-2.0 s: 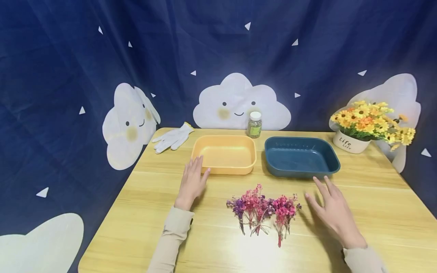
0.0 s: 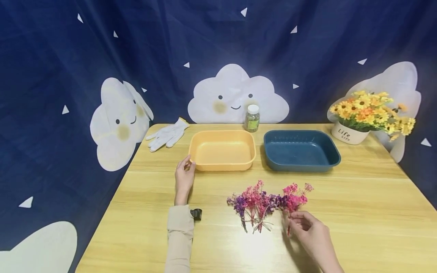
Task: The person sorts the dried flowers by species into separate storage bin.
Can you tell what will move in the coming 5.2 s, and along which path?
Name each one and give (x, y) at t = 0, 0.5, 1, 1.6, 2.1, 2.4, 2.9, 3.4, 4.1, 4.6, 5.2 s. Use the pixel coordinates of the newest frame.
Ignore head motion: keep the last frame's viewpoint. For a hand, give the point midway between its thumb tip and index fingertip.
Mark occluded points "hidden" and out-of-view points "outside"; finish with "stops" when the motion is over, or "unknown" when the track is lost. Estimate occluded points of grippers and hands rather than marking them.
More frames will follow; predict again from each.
pink dried flower bunch: (292, 204) (285, 186) (269, 155) (245, 137) (236, 141) (231, 149) stops
right hand: (290, 222) (282, 201) (266, 170) (245, 149) (237, 149) (240, 149) (256, 163) (270, 198) (263, 225) stops

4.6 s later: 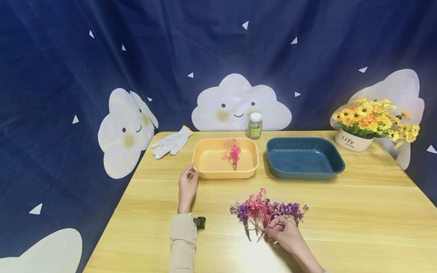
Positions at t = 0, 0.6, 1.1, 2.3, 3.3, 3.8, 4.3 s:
pink dried flower bunch: (264, 211) (264, 212) (267, 211) (264, 199) (239, 150) (236, 154) (243, 156)
right hand: (266, 232) (266, 232) (267, 234) (267, 219) (243, 162) (240, 161) (244, 166)

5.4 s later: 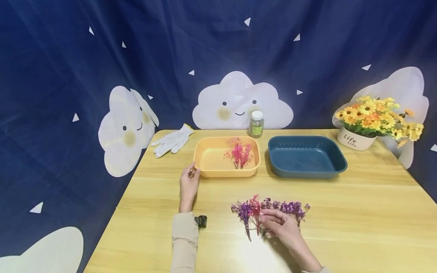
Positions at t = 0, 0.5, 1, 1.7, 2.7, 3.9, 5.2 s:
pink dried flower bunch: (255, 209) (255, 209) (258, 209) (258, 194) (240, 155) (240, 157) hidden
left hand: (195, 167) (195, 167) (195, 166) (195, 166) (195, 168) (196, 168) (250, 222)
right hand: (261, 217) (259, 223) (258, 224) (258, 204) (240, 160) (326, 170) (345, 170)

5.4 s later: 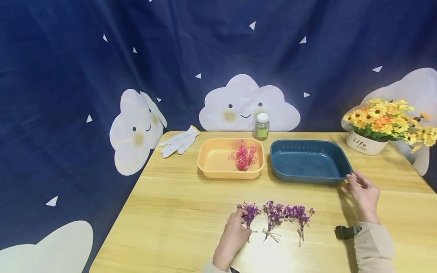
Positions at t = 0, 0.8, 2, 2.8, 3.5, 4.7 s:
purple dried flower bunch: (250, 215) (252, 206) (278, 177) (293, 151) (299, 165) (299, 165)
left hand: (249, 224) (252, 216) (277, 185) (293, 157) (287, 162) (271, 221)

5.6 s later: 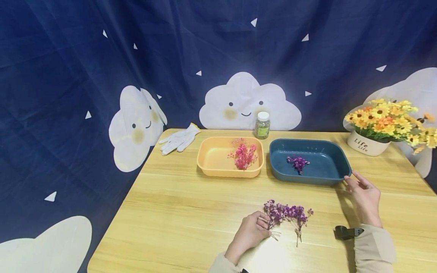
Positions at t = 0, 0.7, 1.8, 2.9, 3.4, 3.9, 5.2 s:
purple dried flower bunch: (273, 215) (273, 183) (292, 148) (282, 164) stops
left hand: (271, 230) (271, 196) (290, 159) (281, 174) (290, 205) (300, 229) (294, 224)

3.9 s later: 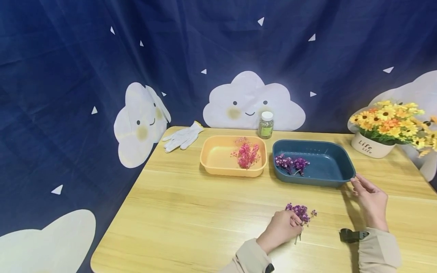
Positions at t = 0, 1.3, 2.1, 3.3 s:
purple dried flower bunch: (300, 216) (296, 210) (299, 174) (286, 159)
left hand: (302, 229) (296, 224) (299, 187) (290, 161)

